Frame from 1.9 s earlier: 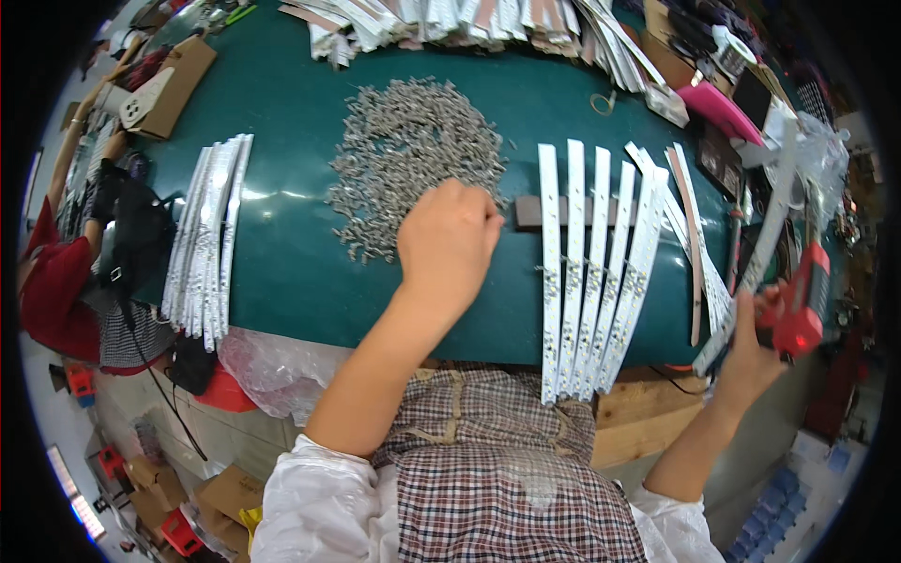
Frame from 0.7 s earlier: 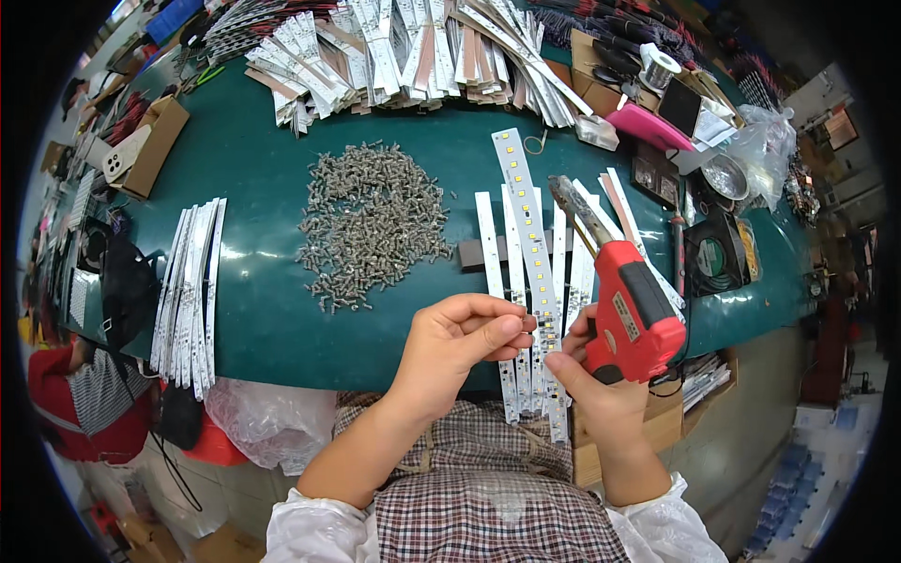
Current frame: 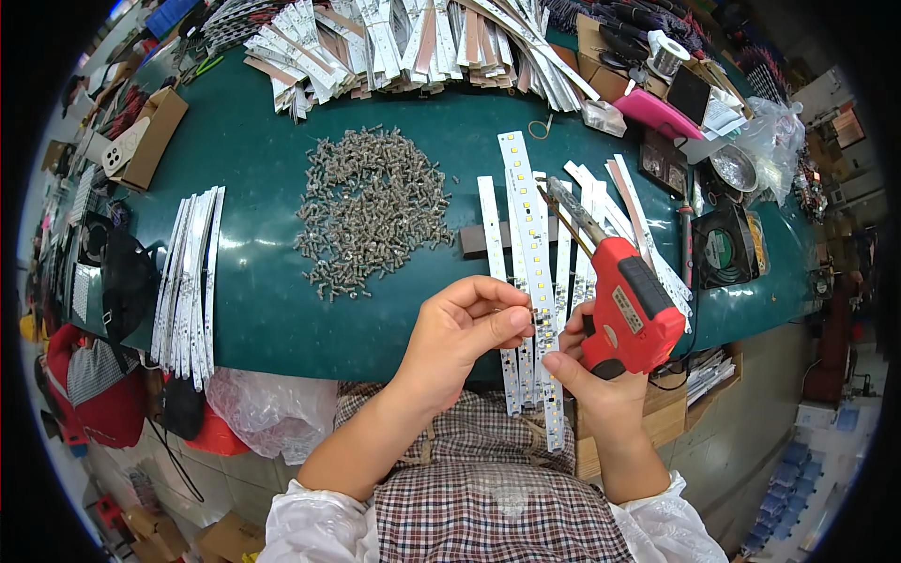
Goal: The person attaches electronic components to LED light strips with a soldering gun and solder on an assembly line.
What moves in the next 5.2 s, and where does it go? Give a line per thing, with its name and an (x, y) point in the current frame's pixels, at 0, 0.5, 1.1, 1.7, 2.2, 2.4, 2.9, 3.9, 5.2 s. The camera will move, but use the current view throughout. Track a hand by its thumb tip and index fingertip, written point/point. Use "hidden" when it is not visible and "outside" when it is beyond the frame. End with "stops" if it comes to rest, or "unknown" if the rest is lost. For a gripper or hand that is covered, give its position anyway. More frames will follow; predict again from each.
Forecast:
red soldering gun: (629, 298) (627, 300) (645, 325) (605, 385) (584, 384) (584, 387) (607, 390) (689, 238) (735, 325)
white LED strip: (542, 289) (537, 292) (477, 284) (480, 291) (480, 292) (480, 292) (480, 292) (497, 291) (494, 285)
white LED strip: (637, 247) (637, 247) (637, 247) (637, 247) (637, 247) (637, 247) (637, 247) (657, 198) (656, 283)
small metal capacitor: (534, 315) (530, 316) (471, 291) (471, 289) (471, 287) (472, 286) hidden hidden hidden
left hand: (521, 309)/(519, 297) (522, 314)/(520, 301) (470, 285)/(468, 273) (463, 291)/(466, 269) (461, 291)/(469, 270) (461, 290)/(468, 271) (462, 289)/(470, 270) (503, 316)/(498, 272) (410, 275)/(400, 269)
right hand: (549, 357)/(578, 313) (545, 363)/(572, 317) (566, 366)/(598, 326) (554, 416)/(563, 396) (542, 414)/(549, 396) (541, 414)/(548, 398) (553, 418)/(557, 404) (676, 258)/(698, 241) (657, 340)/(695, 311)

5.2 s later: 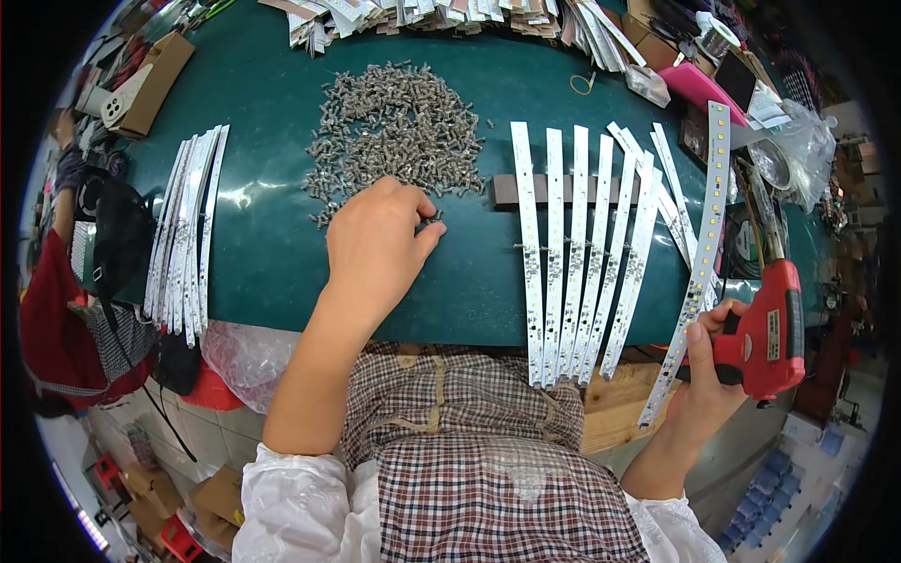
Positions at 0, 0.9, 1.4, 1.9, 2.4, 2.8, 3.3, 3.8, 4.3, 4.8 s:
red soldering gun: (771, 324) (761, 322) (704, 297) (682, 299) (682, 305) (677, 308) (679, 302) (665, 312) (647, 312) (678, 312)
white LED strip: (704, 265) (688, 268) (601, 262) (580, 267) (582, 269) (583, 269) (585, 272) (574, 273) (565, 270) (519, 255)
small metal capacitor: (436, 215) (502, 244) (550, 266) (571, 298) (570, 300) (571, 295) (574, 294) (569, 291) (565, 291) (514, 262)
left hand: (431, 225)/(421, 217) (453, 202)/(444, 198) (536, 262)/(535, 252) (563, 296)/(558, 276) (562, 291)/(563, 276) (562, 285)/(566, 277) (564, 283)/(569, 282) (563, 288)/(560, 282) (556, 286)/(550, 281) (512, 256)/(506, 255)
right hand: (693, 326)/(733, 302) (678, 331)/(721, 305) (614, 338)/(652, 293) (592, 344)/(626, 297) (599, 339)/(621, 299) (595, 340)/(618, 300) (587, 347)/(623, 299) (579, 345)/(619, 304) (572, 346)/(609, 310) (598, 339)/(640, 299)

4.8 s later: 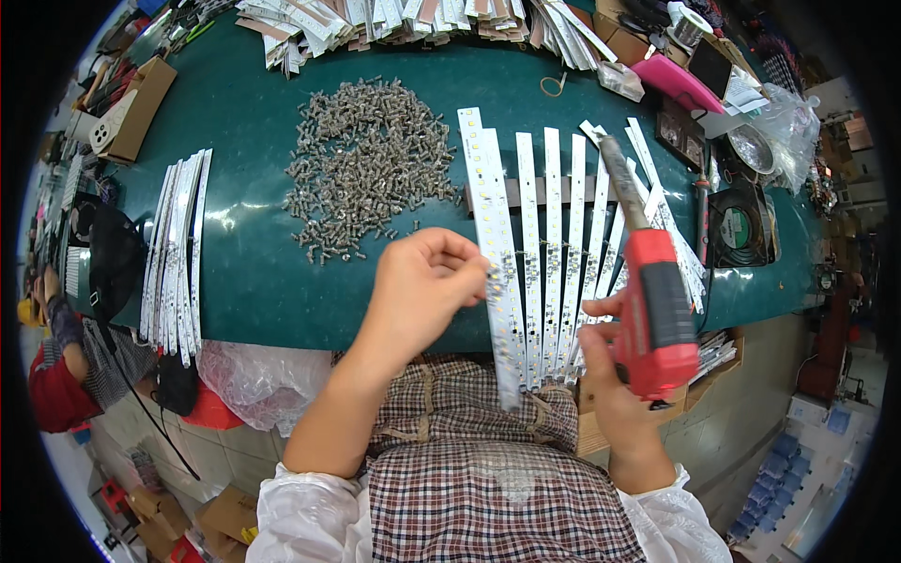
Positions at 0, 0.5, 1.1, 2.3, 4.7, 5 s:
red soldering gun: (657, 305) (674, 353) (600, 378) (592, 371) (595, 371) (601, 376)
small metal capacitor: (489, 267) (474, 254) (469, 256) stops
left hand: (486, 262)/(481, 261) (468, 259)/(459, 252) (461, 267)/(470, 245) stops
right hand: (577, 338)/(617, 295) (599, 373)/(620, 337) (550, 406)/(557, 386) (545, 398)/(550, 381) (547, 396)/(552, 388) (552, 397)/(558, 386)

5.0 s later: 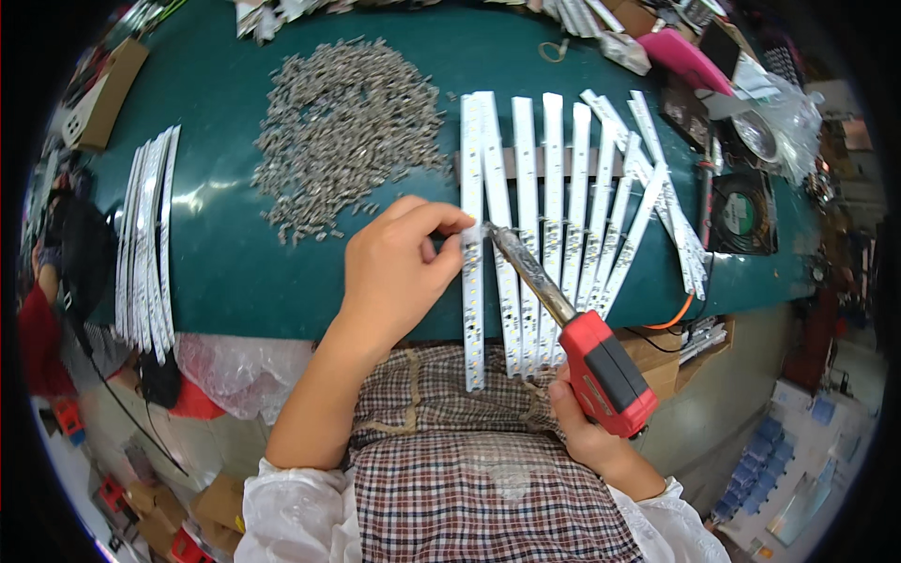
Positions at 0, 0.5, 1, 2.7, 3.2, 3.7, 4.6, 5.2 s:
red soldering gun: (601, 366) (688, 219) (701, 199) (689, 175) (698, 177) (673, 295) (722, 352) (705, 331)
white LED strip: (500, 220) (500, 220) (500, 220) (557, 231) (569, 235) stops
white LED strip: (472, 242) (472, 242) (471, 245) (541, 237) (556, 240) stops
white LED strip: hidden hidden hidden (676, 204) (682, 185) (595, 252) (631, 296) (599, 289)
white LED strip: (529, 235) (529, 235) (529, 235) (572, 237) (584, 238) stops
white LED strip: (553, 234) (553, 234) (553, 234) (588, 233) (599, 237) stops
white LED strip: (574, 236) (574, 236) (574, 236) (608, 239) (616, 243) stops
white LED strip: (594, 243) (594, 243) (594, 243) (629, 248) (636, 248) (636, 248) hidden hidden
left hand: (452, 244)/(465, 223) (454, 256)/(464, 225) (455, 267)/(449, 208) (535, 275)/(541, 214) (540, 273)/(546, 216) (605, 301)/(595, 283) (393, 217)/(379, 207) (363, 202)/(355, 204)
right hand: (548, 387)/(554, 376) (663, 241)/(697, 226) (684, 227)/(719, 212) (677, 203)/(707, 188) (683, 207)/(711, 191) (616, 316)/(674, 274) (624, 370)/(683, 330) (597, 373)/(651, 317)

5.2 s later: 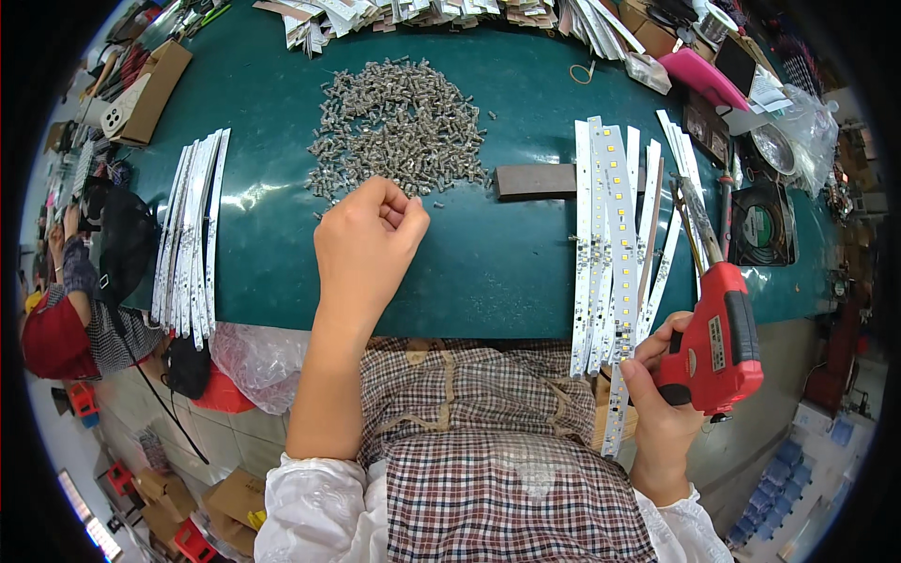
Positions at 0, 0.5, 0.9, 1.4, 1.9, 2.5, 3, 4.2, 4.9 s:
red soldering gun: (721, 331) (711, 324) (707, 321) (701, 320) (692, 316) (685, 303) (680, 306) stops
white LED strip: (624, 293) (611, 288) (603, 287) (598, 286) (589, 287) (577, 278) (575, 280) (588, 283) (582, 283)
small metal capacitor: hidden hidden hidden hidden hidden (550, 285) (569, 304) (577, 309) (575, 312)
left hand: (411, 209)/(402, 210) (405, 197)/(397, 199) (404, 193)/(398, 197) (419, 217)/(408, 213) (416, 223)/(408, 221) (539, 281)/(540, 267) (564, 308)/(553, 283) (569, 310)/(561, 278) (568, 315)/(558, 281)
right hand: (621, 371)/(671, 319) (613, 367)/(660, 315) (607, 366)/(653, 314) (603, 362)/(651, 309) (597, 361)/(641, 308) (589, 352)/(632, 299) (584, 356)/(624, 303) stops

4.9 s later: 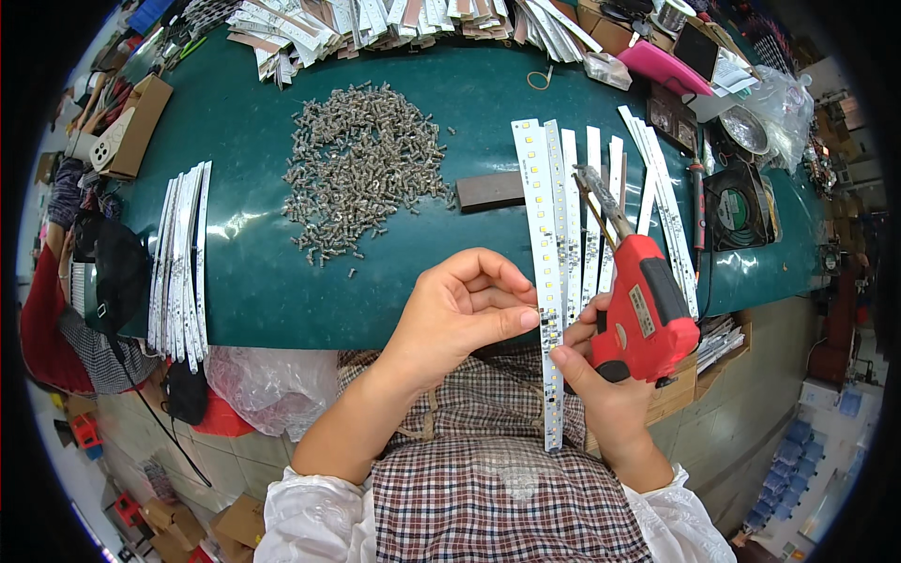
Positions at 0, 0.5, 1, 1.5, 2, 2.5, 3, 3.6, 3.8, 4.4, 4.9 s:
red soldering gun: (646, 301) (635, 326) (692, 361) (617, 356) (609, 353) (605, 354) (605, 352) (608, 350) (638, 355) (688, 200) (714, 200)
white LED strip: (548, 284) (536, 283) (507, 246) (510, 248) (511, 248) (510, 247) (511, 247) (511, 247) (511, 247) (513, 250) (527, 251)
small metal capacitor: (539, 312) (532, 309) (498, 244) (496, 235) (491, 238) (491, 239) (491, 238) (497, 238) (499, 238) stops
left hand: (532, 316)/(521, 284) (531, 307)/(530, 295) (497, 248)/(491, 239) (494, 244)/(496, 225) stops
right hand: (552, 358)/(589, 304) (547, 353)/(587, 316) (607, 373)/(635, 335) (570, 382)/(579, 351) (563, 380)/(571, 368) (558, 380)/(560, 368) (559, 379)/(564, 368) (562, 379)/(567, 371) (588, 375)/(595, 366) (682, 238)/(707, 213) (702, 234)/(726, 209)

